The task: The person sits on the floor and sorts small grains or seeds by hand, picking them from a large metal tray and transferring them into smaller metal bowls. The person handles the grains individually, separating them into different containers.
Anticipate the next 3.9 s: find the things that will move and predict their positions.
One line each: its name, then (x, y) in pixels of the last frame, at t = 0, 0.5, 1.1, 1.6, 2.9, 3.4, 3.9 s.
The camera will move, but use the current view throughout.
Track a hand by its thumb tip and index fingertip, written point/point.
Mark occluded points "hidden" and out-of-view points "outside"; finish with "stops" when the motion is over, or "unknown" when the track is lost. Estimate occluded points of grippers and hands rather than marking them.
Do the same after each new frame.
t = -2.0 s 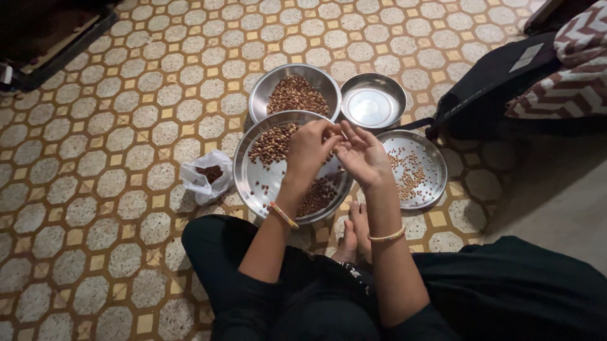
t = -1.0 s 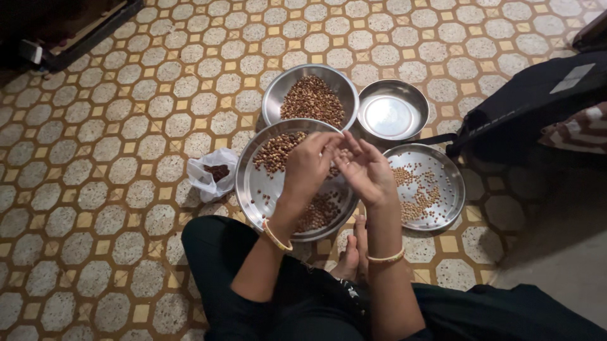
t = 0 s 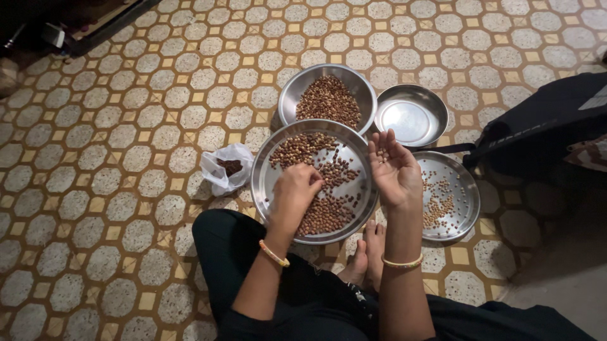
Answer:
handful of pale seeds: (382, 157) (383, 156) (345, 166) (358, 158) (353, 159) (355, 157) (346, 158)
left hand: (323, 184)/(317, 182) (321, 183)/(316, 178) (334, 164)/(326, 158) (306, 170)/(303, 166) (319, 170)/(314, 165) stops
right hand: (397, 145)/(391, 134) (398, 145)/(393, 133) (356, 145)/(338, 144) (373, 143)/(356, 137) (369, 142)/(354, 137) (371, 141)/(357, 137) (361, 143)/(343, 140)

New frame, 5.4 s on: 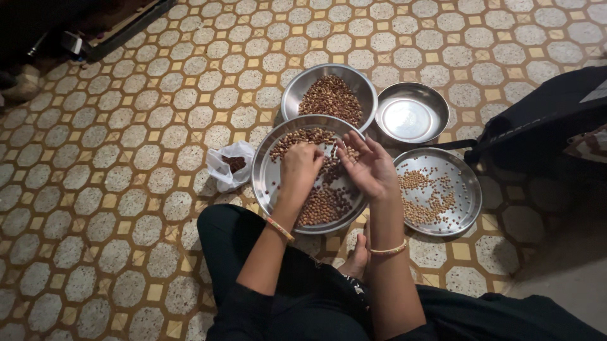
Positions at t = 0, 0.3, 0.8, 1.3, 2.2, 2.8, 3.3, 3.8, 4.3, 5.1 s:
handful of pale seeds: (352, 152) (354, 153) (353, 152) (355, 153) (360, 151) (364, 151) (360, 150) (368, 149) (367, 149) (356, 150)
left hand: (323, 157)/(319, 154) (326, 163)/(320, 160) (322, 153)/(317, 147) (328, 152)/(322, 150) (335, 152)/(328, 148) (336, 159)/(329, 154) (358, 142)/(348, 134) (351, 151)/(345, 147) (337, 164)/(331, 160) (337, 151)/(330, 148)
right hand: (368, 138)/(352, 134) (370, 139)/(355, 134) (370, 138)/(355, 133) (372, 138)/(358, 132) (377, 138)/(363, 130) (380, 138)/(366, 131) (376, 137)/(360, 131) (385, 136)/(372, 129) (383, 136)/(371, 129) (372, 137)/(360, 131)

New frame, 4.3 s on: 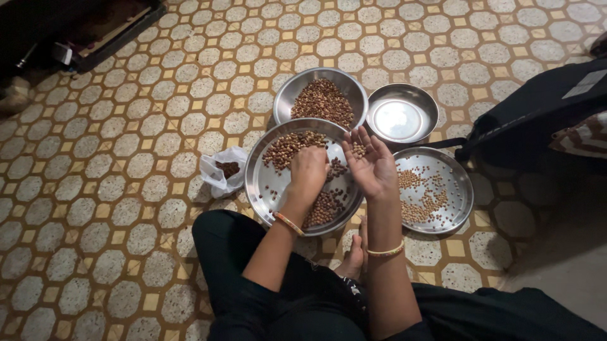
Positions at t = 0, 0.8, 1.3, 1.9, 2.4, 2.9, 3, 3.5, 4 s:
handful of pale seeds: (358, 151) (348, 152) (353, 151) (355, 152) (346, 152) (360, 148) (359, 149) (339, 154) (434, 168)
left hand: (329, 166)/(324, 163) (329, 153)/(321, 151) (323, 169)/(318, 166) (321, 179)/(316, 175) (334, 148)/(330, 142) (332, 195)/(328, 191) (333, 196)/(327, 191) (327, 154)/(320, 148) (300, 177)/(292, 169)
right hand: (374, 137)/(361, 130) (363, 138)/(350, 133) (368, 137)/(355, 131) (369, 137)/(356, 131) (362, 136)/(346, 131) (377, 135)/(362, 127) (377, 134)/(362, 127) (357, 138)/(340, 135) (451, 146)/(441, 143)

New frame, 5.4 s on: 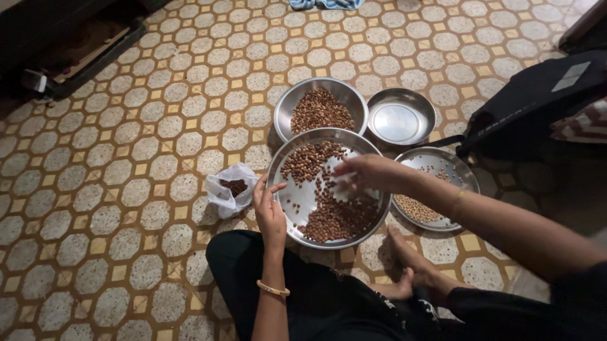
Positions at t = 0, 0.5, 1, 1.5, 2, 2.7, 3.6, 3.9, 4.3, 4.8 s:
left hand: (273, 200)/(284, 186) (272, 200)/(285, 183) (283, 186)/(285, 173) (298, 172)/(300, 165) (315, 197)/(310, 196) (313, 190)/(313, 193) (304, 183)/(299, 178) (299, 176)/(293, 169) (313, 167)/(306, 160) (279, 175)/(277, 173)
right hand: (346, 162)/(336, 177) (327, 169)/(315, 183) (321, 155)/(306, 167) (367, 127)/(349, 132) (358, 138)/(342, 143) (351, 140)/(336, 144) (340, 149)/(324, 152) (340, 147)/(325, 150) (333, 153)/(317, 158) (333, 155)/(315, 159)

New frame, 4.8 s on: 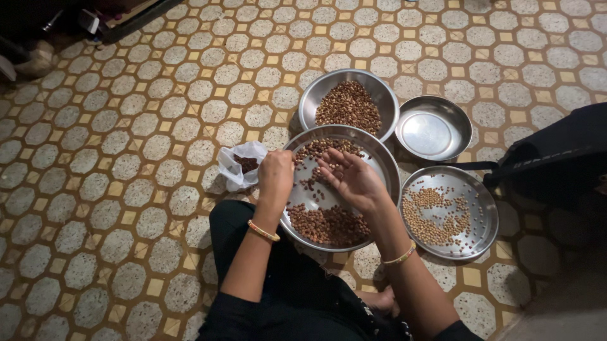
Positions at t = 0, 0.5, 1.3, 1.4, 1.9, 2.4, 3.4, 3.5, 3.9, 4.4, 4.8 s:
left hand: (291, 160)/(289, 158) (293, 158)/(292, 156) (301, 163)/(300, 155) (299, 163)/(297, 157) (311, 161)/(310, 155) (306, 159)/(303, 155) (302, 153)/(298, 150) (302, 152)/(298, 148) (303, 155)/(298, 153) (309, 157)/(305, 152) (311, 154)/(307, 153)

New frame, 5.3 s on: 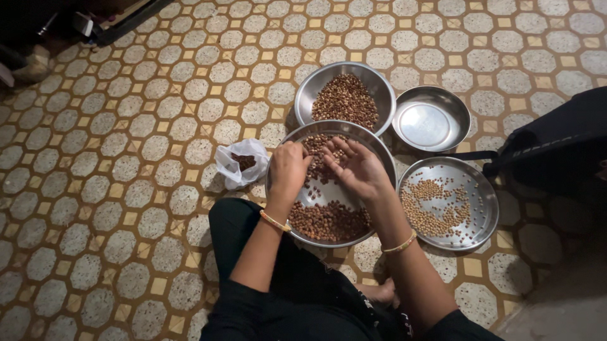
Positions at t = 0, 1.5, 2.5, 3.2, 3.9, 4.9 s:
handful of pale seeds: (340, 155) (340, 155) (344, 153) (353, 147) stops
left hand: (311, 158)/(304, 156) (331, 144)/(327, 138) (332, 144)/(327, 141) (323, 160)/(316, 157) (325, 151)/(320, 145) (330, 149)/(326, 144)
right hand: (351, 141)/(335, 140) (352, 138)/(337, 138) (357, 138)/(340, 137) (367, 134)/(350, 131) stops

